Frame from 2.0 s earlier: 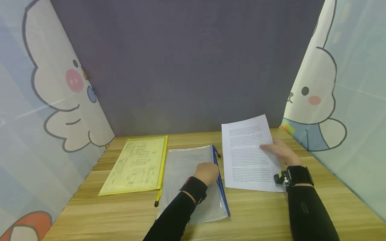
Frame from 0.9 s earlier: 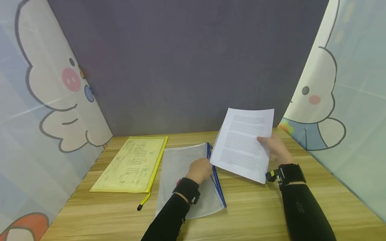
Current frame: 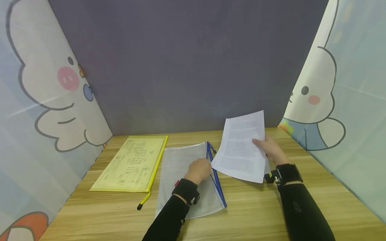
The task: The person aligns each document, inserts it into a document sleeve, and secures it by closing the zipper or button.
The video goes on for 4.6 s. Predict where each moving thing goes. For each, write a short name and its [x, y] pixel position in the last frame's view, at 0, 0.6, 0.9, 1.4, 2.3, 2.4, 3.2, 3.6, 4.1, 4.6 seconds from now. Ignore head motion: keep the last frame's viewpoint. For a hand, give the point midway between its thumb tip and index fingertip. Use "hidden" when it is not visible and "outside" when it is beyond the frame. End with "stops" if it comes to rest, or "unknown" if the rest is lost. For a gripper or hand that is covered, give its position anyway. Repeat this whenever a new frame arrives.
white printed sheets: [242, 146] [253, 129] [247, 136] [238, 146] [233, 155] [233, 157] [232, 161] stops
right hand: [255, 138] [267, 125] [262, 131] [253, 139] [243, 146] [243, 148] [244, 156] [248, 157] stops

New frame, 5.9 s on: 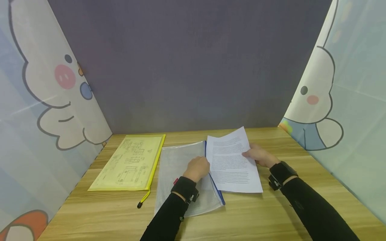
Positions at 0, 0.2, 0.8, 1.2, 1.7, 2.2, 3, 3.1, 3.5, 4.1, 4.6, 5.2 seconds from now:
white printed sheets: [231, 163] [232, 164] [235, 168] [237, 168] [242, 154] [244, 145] [236, 160] [236, 161] [233, 167] stops
right hand: [243, 153] [244, 153] [246, 157] [248, 156] [256, 146] [260, 138] [250, 151] [250, 152] [246, 156] [245, 160] [243, 159] [243, 157]

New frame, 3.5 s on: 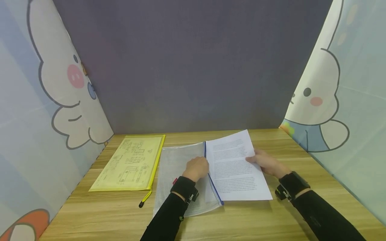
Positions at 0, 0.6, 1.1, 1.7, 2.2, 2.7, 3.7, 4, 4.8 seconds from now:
white printed sheets: [233, 168] [234, 169] [232, 170] [233, 169] [227, 171] [225, 171] [222, 172] [220, 173] [218, 173]
right hand: [246, 157] [245, 161] [243, 160] [243, 158] [238, 161] [236, 162] [232, 163] [231, 163] [227, 164]

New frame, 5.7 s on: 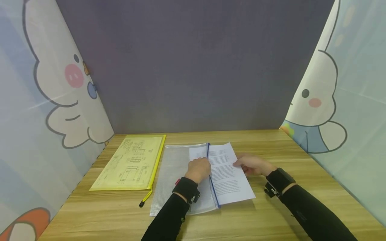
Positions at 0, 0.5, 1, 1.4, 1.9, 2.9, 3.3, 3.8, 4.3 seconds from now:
white printed sheets: [217, 174] [216, 172] [215, 172] [214, 171] [212, 171] [207, 172] [205, 172] stops
right hand: [232, 168] [234, 167] [233, 167] [232, 167] [231, 168] [225, 170] [223, 171] [223, 171] [229, 175]

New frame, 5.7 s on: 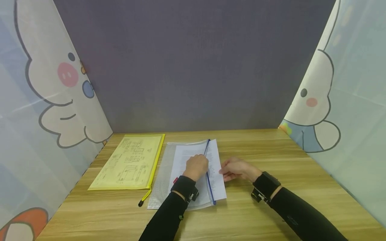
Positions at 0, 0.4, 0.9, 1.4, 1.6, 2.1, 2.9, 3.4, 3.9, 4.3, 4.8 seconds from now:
white printed sheets: [196, 171] [194, 172] [192, 172] [189, 172] [187, 172] [186, 172] [185, 172] [186, 173] [193, 173] [196, 173] [197, 174]
clear document sleeve with blue zipper: [184, 173] [184, 173] [184, 173] [184, 172] [184, 172] [185, 173] [185, 172] [187, 174] [194, 173] [197, 174] [198, 174]
right hand: [220, 175] [218, 175] [216, 176] [212, 175] [212, 175] [210, 176] [209, 174] [211, 176] [217, 174] [221, 176] [224, 171]

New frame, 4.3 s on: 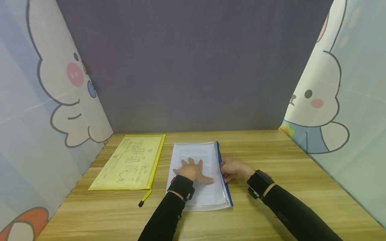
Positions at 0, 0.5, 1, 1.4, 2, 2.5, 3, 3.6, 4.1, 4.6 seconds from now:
right hand: [221, 176] [224, 172] [224, 152] [221, 145] [220, 142] [220, 143] [222, 147] [221, 149] [218, 151] [220, 155]

